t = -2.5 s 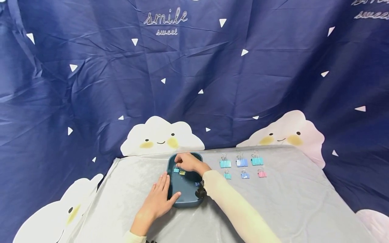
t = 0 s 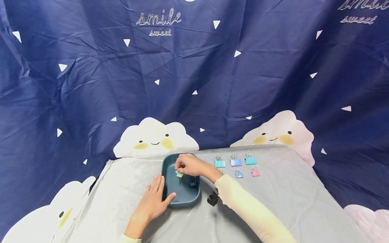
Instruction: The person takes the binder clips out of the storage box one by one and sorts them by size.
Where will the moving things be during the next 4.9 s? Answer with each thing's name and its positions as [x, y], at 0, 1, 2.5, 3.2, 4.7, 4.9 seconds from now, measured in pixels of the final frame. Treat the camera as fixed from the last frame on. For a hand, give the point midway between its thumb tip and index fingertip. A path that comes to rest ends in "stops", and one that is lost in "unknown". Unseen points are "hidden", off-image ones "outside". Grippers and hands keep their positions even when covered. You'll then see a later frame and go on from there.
small teal binder clip: [177, 172] [202, 170] [225, 188] stops
right hand: [182, 170] [206, 168] [229, 187] [229, 188] [207, 170] [197, 168]

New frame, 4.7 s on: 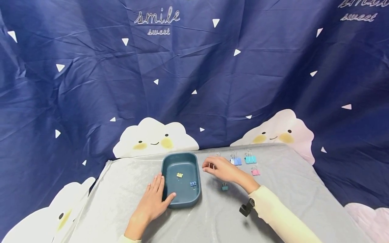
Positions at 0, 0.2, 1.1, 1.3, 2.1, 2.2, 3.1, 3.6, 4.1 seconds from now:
right hand: [207, 170] [197, 167] [179, 171] [180, 171] [185, 178] [185, 178] [182, 179] [184, 177] [191, 173]

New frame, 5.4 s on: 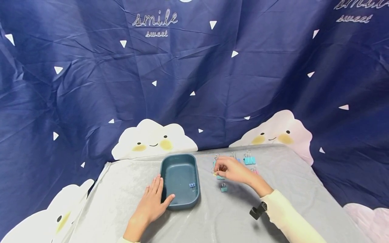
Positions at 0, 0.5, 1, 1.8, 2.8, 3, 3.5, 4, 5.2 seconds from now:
small yellow binder clip: [216, 173] [227, 180] [239, 183] [241, 189] stops
right hand: [221, 173] [233, 178] [244, 182] [247, 188] [247, 187] [247, 185] [243, 176] [223, 171] [190, 182]

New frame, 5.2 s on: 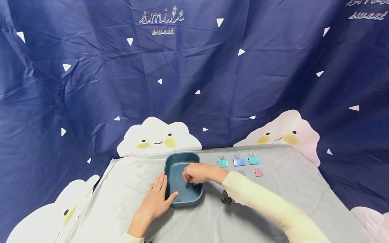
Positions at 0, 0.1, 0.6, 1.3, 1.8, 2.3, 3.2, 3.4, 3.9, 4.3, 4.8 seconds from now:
small blue binder clip: hidden hidden [194, 188] [193, 195] [191, 189] [189, 186] [194, 178] [197, 175] [208, 171] [220, 172] [236, 173]
right hand: [194, 180] [195, 182] [199, 185] [200, 192] [197, 188] [195, 185] [199, 177] [203, 174] [213, 170] [224, 171] [241, 173]

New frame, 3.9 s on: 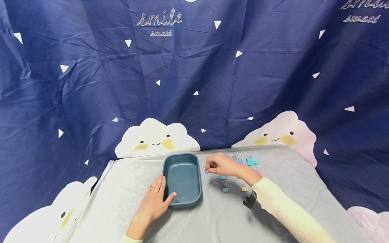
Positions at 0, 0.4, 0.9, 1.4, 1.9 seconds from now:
small blue binder clip: [207, 172] [218, 172] [235, 174] [247, 176] hidden
right hand: [212, 171] [223, 172] [239, 174] [253, 176] unknown

